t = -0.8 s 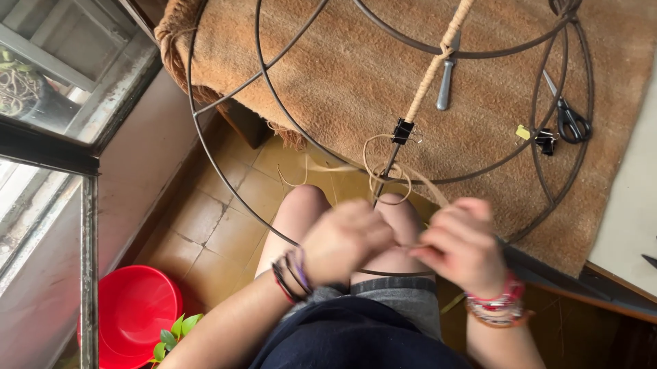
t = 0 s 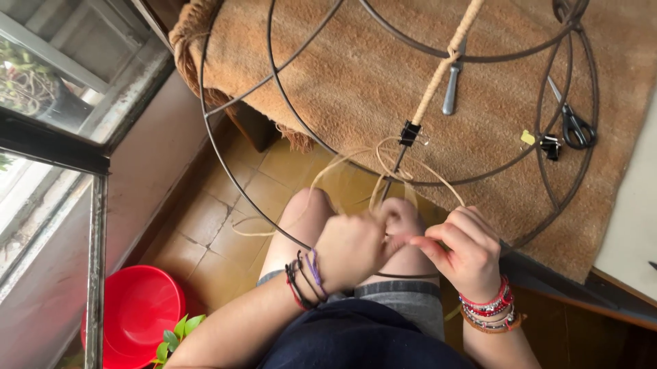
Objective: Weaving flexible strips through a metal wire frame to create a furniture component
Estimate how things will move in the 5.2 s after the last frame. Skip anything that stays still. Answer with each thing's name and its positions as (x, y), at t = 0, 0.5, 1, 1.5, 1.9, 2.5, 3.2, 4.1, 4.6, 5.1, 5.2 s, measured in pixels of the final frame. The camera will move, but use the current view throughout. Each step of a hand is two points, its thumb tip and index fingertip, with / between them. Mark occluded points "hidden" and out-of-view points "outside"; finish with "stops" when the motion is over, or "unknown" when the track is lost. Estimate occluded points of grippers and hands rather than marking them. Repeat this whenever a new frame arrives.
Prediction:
thin tan rattan strip: (388, 174) (399, 176) (382, 169) (377, 170) (380, 170) (391, 165) (346, 132) (375, 157) (355, 154) (343, 153) (343, 146)
left hand: (412, 241)/(392, 222) (358, 221)/(354, 211) (423, 210)/(412, 222) (397, 212)/(413, 201) (375, 254)/(374, 257) (383, 198)/(379, 191) (414, 219)/(404, 211) (358, 262)/(379, 259) (394, 252)/(399, 253) (407, 214)/(410, 192) (408, 217)/(421, 214)
right hand: (413, 237)/(427, 238) (434, 236)/(447, 231) (400, 266)/(391, 260) (374, 252)/(374, 255) (448, 186)/(415, 194) (417, 224)/(393, 219) (452, 185)/(419, 182) (441, 216)/(410, 214) (414, 242)/(398, 219) (372, 259)/(369, 253) (378, 273)/(372, 260)

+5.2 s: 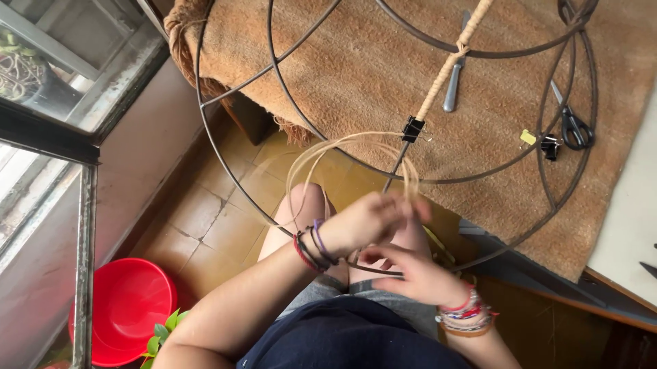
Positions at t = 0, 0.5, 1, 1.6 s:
thin tan rattan strip: (344, 144) (345, 159) (338, 150) (341, 163)
left hand: (408, 217)/(421, 215) (404, 216)/(411, 206) (392, 228)/(391, 250) (376, 245)/(365, 247)
right hand: (376, 272)/(371, 259) (378, 274)/(376, 276) (402, 248)/(386, 227) (419, 234)/(406, 249)

